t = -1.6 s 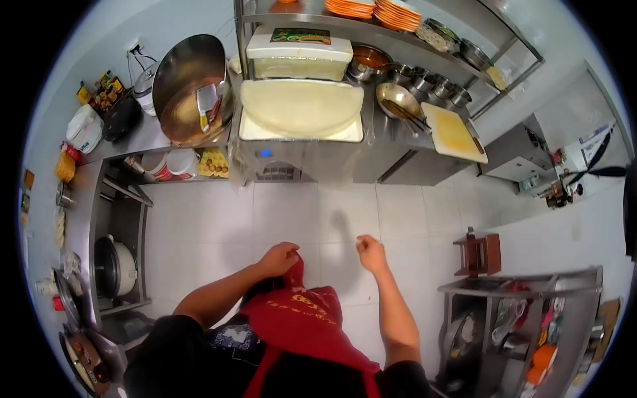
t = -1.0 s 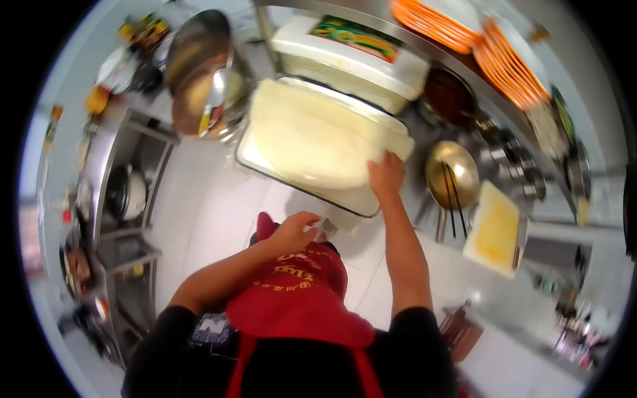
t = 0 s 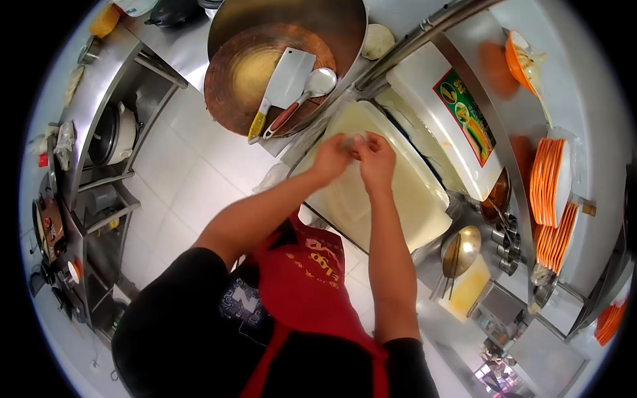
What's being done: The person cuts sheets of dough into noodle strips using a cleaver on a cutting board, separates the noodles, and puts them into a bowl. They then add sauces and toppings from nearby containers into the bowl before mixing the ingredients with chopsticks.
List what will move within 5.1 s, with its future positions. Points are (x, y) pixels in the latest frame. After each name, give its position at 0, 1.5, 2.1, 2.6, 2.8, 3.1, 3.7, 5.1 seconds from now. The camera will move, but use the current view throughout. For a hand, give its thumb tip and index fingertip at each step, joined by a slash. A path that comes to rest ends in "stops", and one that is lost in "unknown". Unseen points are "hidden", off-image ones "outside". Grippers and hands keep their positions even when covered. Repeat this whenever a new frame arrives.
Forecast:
pale dough sheet / noodle strips: (355, 154) (343, 147) (328, 137) (435, 307) (458, 337) (475, 323) (467, 291) (470, 293)
left hand: (347, 152)/(348, 144) (333, 138)/(331, 135) (323, 135)/(319, 128) (445, 313)/(451, 304) (463, 341)/(468, 333) (484, 326)/(485, 320) (472, 303)/(478, 294) (473, 302)/(480, 293)
right hand: (359, 137)/(361, 137) (356, 154)/(361, 154) (344, 135)/(352, 141) (453, 333)/(454, 328) (462, 347)/(461, 344) (480, 332)/(478, 330) (472, 307)/(477, 305) (478, 312)/(478, 313)

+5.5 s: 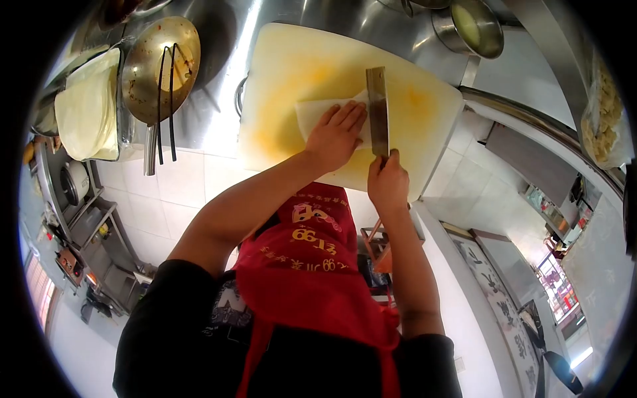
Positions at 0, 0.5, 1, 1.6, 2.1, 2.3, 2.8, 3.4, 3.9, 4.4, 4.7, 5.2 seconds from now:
cleaver with brown wooden handle: (378, 115) (386, 119) (374, 118) (368, 121) (374, 102) (363, 123) (368, 96) (356, 117) (350, 120) (358, 88) (342, 121) (340, 108)
left hand: (358, 141)/(364, 113) (354, 143)/(359, 118) (356, 144)/(361, 115) (352, 142)/(355, 115) (346, 142)/(348, 118) (349, 143)/(350, 117) (342, 144)/(343, 119) (344, 144)/(345, 118) (340, 145)/(339, 120) (335, 146)/(335, 121) (335, 145)/(334, 122) (329, 145)/(328, 123)
right hand: (378, 158)/(385, 160) (384, 164)/(391, 166) (373, 160)/(382, 160) (371, 166)/(379, 164) (371, 148)/(379, 150) (368, 167)/(376, 167) (367, 143)/(375, 146) (362, 161)/(371, 162) (356, 166)/(365, 165) (354, 135)/(364, 135) (350, 167)/(361, 165) (347, 153)/(356, 155)

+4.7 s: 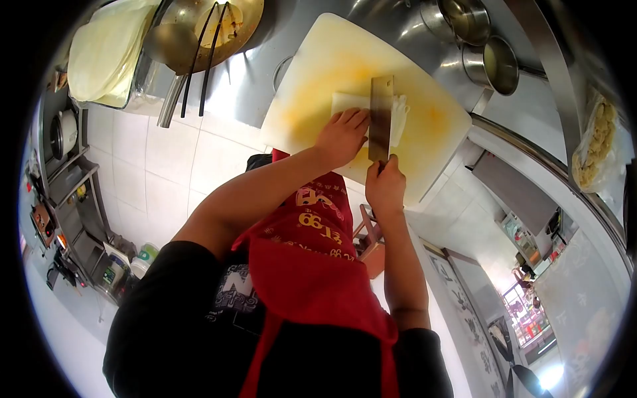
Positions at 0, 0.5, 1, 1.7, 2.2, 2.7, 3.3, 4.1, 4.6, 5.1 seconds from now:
pale dough sheet / noodle strips: (365, 116) (365, 117) (364, 114) (360, 111) (378, 118) (380, 118) (386, 118) (383, 120) (376, 117) (374, 117)
cleaver with brown wooden handle: (380, 119) (385, 107) (383, 90) (378, 84) (366, 121) (366, 118) (373, 93) (369, 95) (354, 111) (350, 115)
left hand: (363, 140)/(368, 119) (358, 139)/(362, 118) (355, 141)/(361, 121) (351, 140)/(356, 121) (350, 139)/(353, 120) (346, 137)/(349, 118) (341, 136)/(343, 115) (335, 135)/(341, 118) (336, 133)/(340, 118) (331, 128)/(335, 112)
right hand: (375, 163)/(384, 163) (377, 149)/(384, 152) (372, 129)/(381, 132) (366, 125)/(375, 128) (361, 161)/(370, 162) (359, 161)/(369, 161) (361, 137)/(369, 141) (356, 141)/(364, 144) (347, 153)/(356, 155) (341, 159)/(351, 161)

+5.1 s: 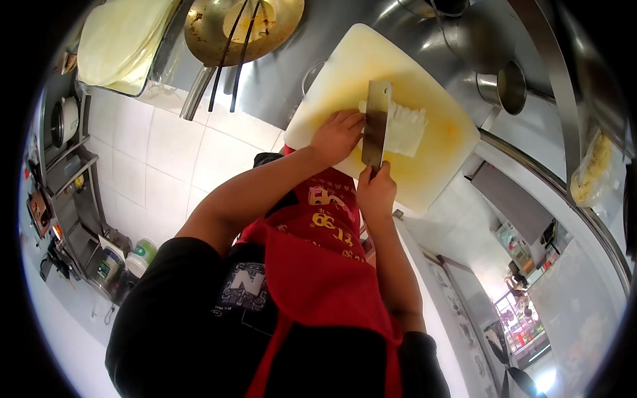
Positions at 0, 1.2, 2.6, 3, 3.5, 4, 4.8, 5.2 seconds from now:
pale dough sheet / noodle strips: (400, 129) (386, 116) (379, 98) (383, 112) (375, 98) (411, 124) (483, 179) (593, 223)
cleaver with brown wooden handle: (376, 125) (423, 148) (436, 150) stops
left hand: (358, 137)/(363, 121) (391, 134)/(380, 115) (252, 188)/(253, 174) (251, 161)/(255, 151) (238, 161)/(247, 153) (254, 161)/(263, 152) (366, 134)/(382, 111) (335, 160)/(347, 128)
right hand: (367, 167)/(375, 169) (405, 181)/(411, 180) (378, 123)/(384, 111) (397, 121)/(401, 101) (364, 117)/(386, 94) (423, 144)/(430, 126) (507, 207)/(522, 185) unknown

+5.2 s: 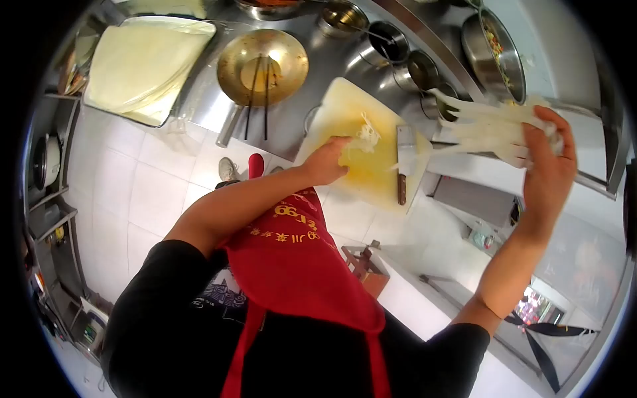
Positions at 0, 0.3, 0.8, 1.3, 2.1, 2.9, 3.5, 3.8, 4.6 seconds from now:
pale dough sheet / noodle strips: (498, 129) (455, 20) (258, 70) stops
small bunch of noodle strips: (365, 136) (365, 136) (360, 135) (355, 133) (398, 120) hidden hidden hidden hidden
left hand: (346, 168)/(350, 146) (283, 172)/(297, 160) (222, 160)/(231, 147) (234, 141)/(241, 134) (355, 154)/(358, 141) (350, 140)/(345, 133) (153, 104)/(151, 104) (152, 119)/(157, 110) (113, 85)/(120, 77)
right hand: (532, 126)/(536, 110) outside (299, 38)/(306, 33) (352, 135)/(364, 130) (409, 121)/(410, 123) (305, 39)/(305, 37) (243, 95)/(243, 95) (179, 62)/(187, 61) (196, 42)/(213, 34)

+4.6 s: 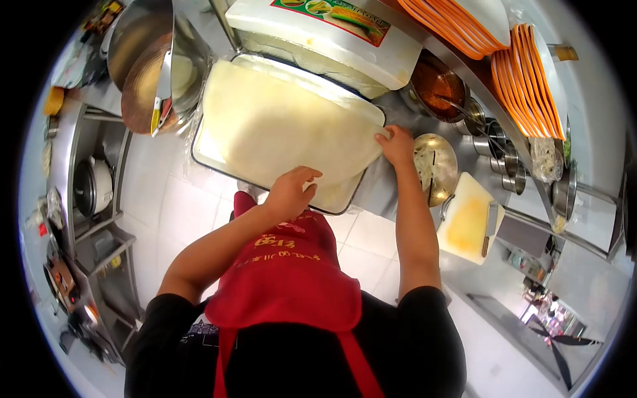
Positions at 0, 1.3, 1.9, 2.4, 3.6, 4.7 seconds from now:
pale dough sheet: (294, 124) (262, 119) (236, 94) (258, 103) (227, 101) (436, 266)
left hand: (313, 184)/(318, 175) (324, 159)/(309, 135) (218, 104)/(221, 111) (219, 121)/(210, 111) (210, 132)/(196, 109) (437, 293)/(442, 285)
right hand: (376, 135)/(389, 127) (319, 112)/(322, 114) (229, 53)/(235, 55) (292, 81)/(297, 87) (242, 74)/(249, 87) (486, 267)/(484, 262)

